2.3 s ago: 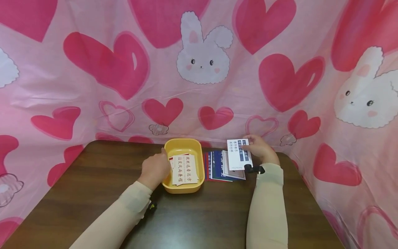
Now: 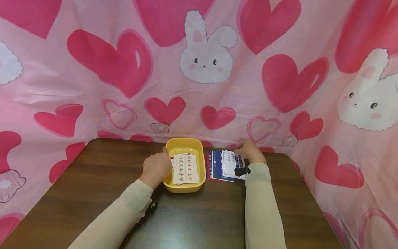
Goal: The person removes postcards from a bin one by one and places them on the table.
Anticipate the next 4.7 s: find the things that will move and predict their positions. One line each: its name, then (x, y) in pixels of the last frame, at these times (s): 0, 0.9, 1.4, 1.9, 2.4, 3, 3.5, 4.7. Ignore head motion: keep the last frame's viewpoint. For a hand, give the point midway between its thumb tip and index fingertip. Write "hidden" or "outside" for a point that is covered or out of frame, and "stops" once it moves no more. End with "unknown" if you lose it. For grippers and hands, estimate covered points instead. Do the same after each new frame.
cream postcard with red calligraphy: (186, 169) (186, 169) (185, 169) (183, 169) (182, 167) (190, 153) (212, 148) (245, 160)
right hand: (235, 151) (195, 144) (184, 159) (183, 165) (177, 156) (187, 142) (211, 136) (245, 150)

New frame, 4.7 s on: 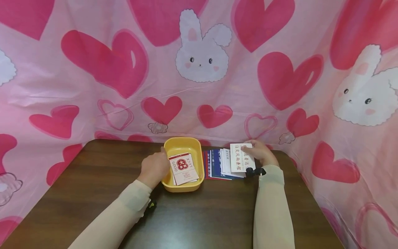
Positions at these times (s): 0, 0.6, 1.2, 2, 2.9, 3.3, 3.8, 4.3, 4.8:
cream postcard with red calligraphy: (243, 158) (237, 160) (234, 162) (232, 163) (225, 166) stops
white postcard with red emblem: (183, 169) (183, 169) (183, 169) (183, 169) (183, 169) (183, 169) (180, 170) (179, 168) (190, 150)
right hand: (243, 148) (238, 152) (238, 156) (236, 156) (201, 144) (179, 151) (179, 161) (183, 158) (193, 138)

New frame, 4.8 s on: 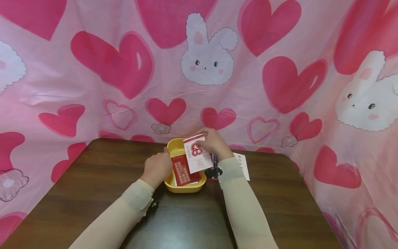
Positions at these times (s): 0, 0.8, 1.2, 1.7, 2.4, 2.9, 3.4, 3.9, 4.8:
white postcard with red emblem: (198, 154) (242, 156) (250, 161) (241, 165) (237, 169) (238, 170) (232, 175) stops
right hand: (196, 140) (242, 140) (252, 149) (243, 154) (242, 158) (242, 157) (235, 148) (207, 145) (180, 160)

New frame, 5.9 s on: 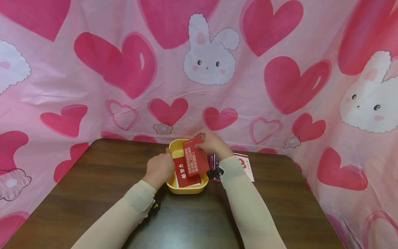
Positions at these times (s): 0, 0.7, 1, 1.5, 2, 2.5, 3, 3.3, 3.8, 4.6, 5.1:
red postcard with small dense text: (196, 156) (224, 151) (236, 152) (249, 159) (246, 164) (245, 166) (245, 170) stops
right hand: (194, 143) (222, 137) (235, 138) (249, 147) (247, 154) (249, 158) (247, 153) (235, 145) (201, 147) (182, 160) (184, 164)

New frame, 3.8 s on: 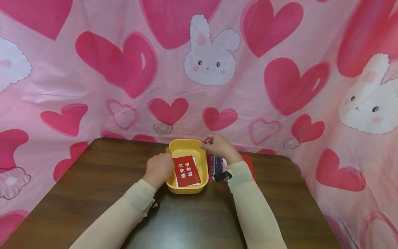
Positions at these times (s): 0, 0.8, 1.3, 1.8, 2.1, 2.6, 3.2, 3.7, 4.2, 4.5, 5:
red postcard with large white characters: (187, 171) (186, 171) (186, 171) (187, 166) (192, 156) (217, 148) (239, 153) (247, 157) (253, 163) (254, 166) (253, 168)
right hand: (200, 147) (182, 160) (184, 164) (186, 157) (190, 143) (218, 136) (240, 142) (251, 148) (256, 153) (257, 158) (257, 162)

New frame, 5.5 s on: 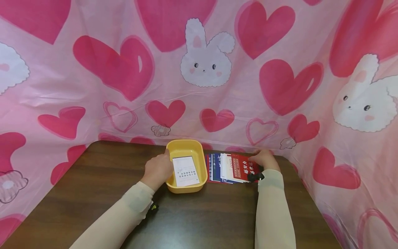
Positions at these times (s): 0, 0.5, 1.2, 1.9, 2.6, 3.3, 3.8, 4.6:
white postcard with small dark text: (186, 171) (186, 171) (186, 171) (185, 170) (184, 172) (189, 158) (209, 153) (246, 153)
right hand: (253, 158) (230, 144) (200, 149) (184, 161) (182, 167) (189, 146) (210, 141) (249, 142)

